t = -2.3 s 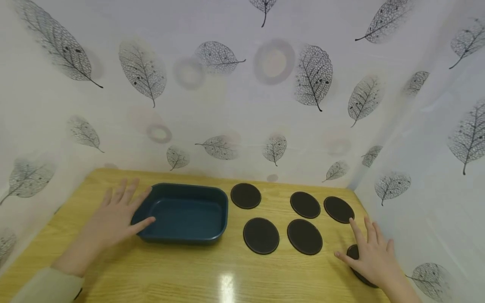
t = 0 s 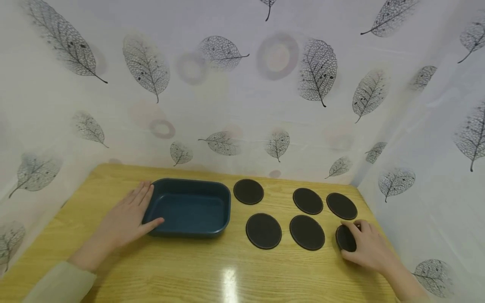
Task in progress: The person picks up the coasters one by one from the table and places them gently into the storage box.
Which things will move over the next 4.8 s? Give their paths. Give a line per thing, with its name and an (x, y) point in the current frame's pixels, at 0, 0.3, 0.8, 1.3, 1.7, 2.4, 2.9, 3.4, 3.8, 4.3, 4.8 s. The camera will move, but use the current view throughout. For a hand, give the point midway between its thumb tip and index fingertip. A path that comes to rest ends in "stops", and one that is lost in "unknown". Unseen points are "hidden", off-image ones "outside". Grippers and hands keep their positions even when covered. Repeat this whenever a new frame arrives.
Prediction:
round black coaster: (349, 239) (332, 225) (302, 206) (278, 193) (257, 184) (211, 189) (197, 206) (199, 214) (201, 215) stops
right hand: (342, 236) (325, 224) (296, 206) (271, 191) (249, 185) (204, 192) (190, 207) (191, 214) (190, 211) (204, 199) (232, 188)

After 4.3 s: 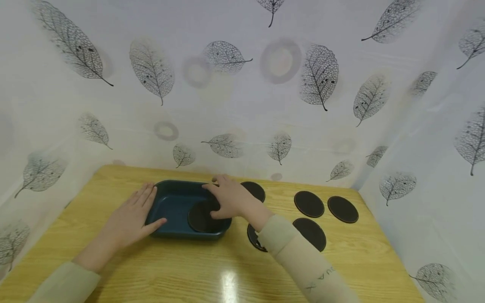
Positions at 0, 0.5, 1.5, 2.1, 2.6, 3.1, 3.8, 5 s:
round black coaster: (343, 210) (343, 210) (343, 210) (343, 210) (343, 210) (342, 208) (342, 206) (334, 199)
right hand: (206, 200) (235, 190) (293, 187) (322, 195) (331, 198) (334, 202) (333, 202) (330, 195)

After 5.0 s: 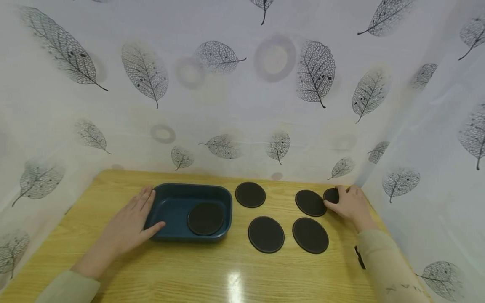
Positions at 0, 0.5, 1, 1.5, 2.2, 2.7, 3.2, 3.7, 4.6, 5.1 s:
round black coaster: (335, 199) (324, 191) (310, 186) (285, 185) (245, 180) (221, 192) (206, 202) (203, 211) (208, 215) (208, 215)
right hand: (331, 194) (320, 187) (305, 184) (279, 183) (238, 180) (214, 193) (197, 203) (193, 210) (207, 198) (233, 191)

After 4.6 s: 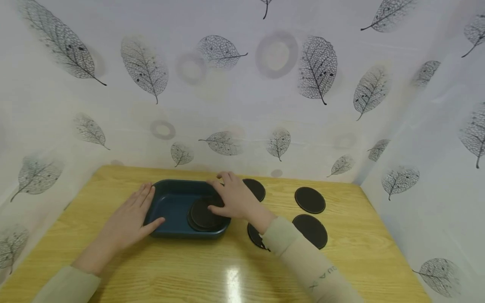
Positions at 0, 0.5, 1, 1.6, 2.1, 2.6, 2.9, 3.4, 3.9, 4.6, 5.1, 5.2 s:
round black coaster: (310, 200) (310, 200) (310, 200) (310, 200) (310, 200) (307, 198) (307, 198) (306, 198) (304, 196) (291, 189) (277, 187) (274, 185)
right hand: (207, 195) (233, 188) (260, 187) (287, 187) (295, 192) (295, 195) (296, 195) (296, 194) (296, 195) (284, 188) (269, 186) (265, 186)

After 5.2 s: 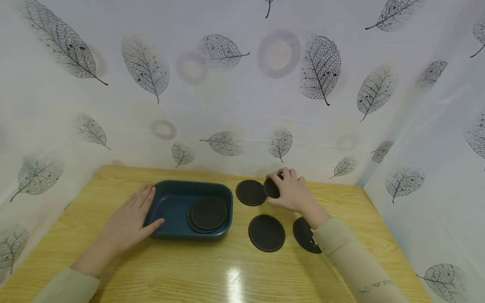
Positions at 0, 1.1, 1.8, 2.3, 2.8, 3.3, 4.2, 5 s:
round black coaster: (276, 187) (229, 189) (204, 203) (203, 211) (206, 213) stops
right hand: (267, 187) (219, 191) (194, 206) (191, 213) (193, 211) (203, 196) (237, 182) (239, 190)

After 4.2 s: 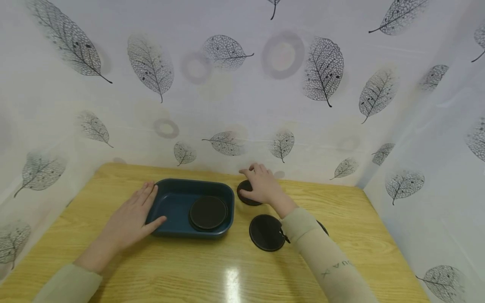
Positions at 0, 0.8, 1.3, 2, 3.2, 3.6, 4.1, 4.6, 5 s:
round black coaster: (251, 193) (250, 192) (250, 191) (251, 192) (236, 182) (223, 186) (208, 197) (203, 208) (203, 210)
right hand: (239, 182) (240, 190) (240, 191) (244, 193) (228, 184) (215, 188) (199, 200) (192, 210) (192, 212)

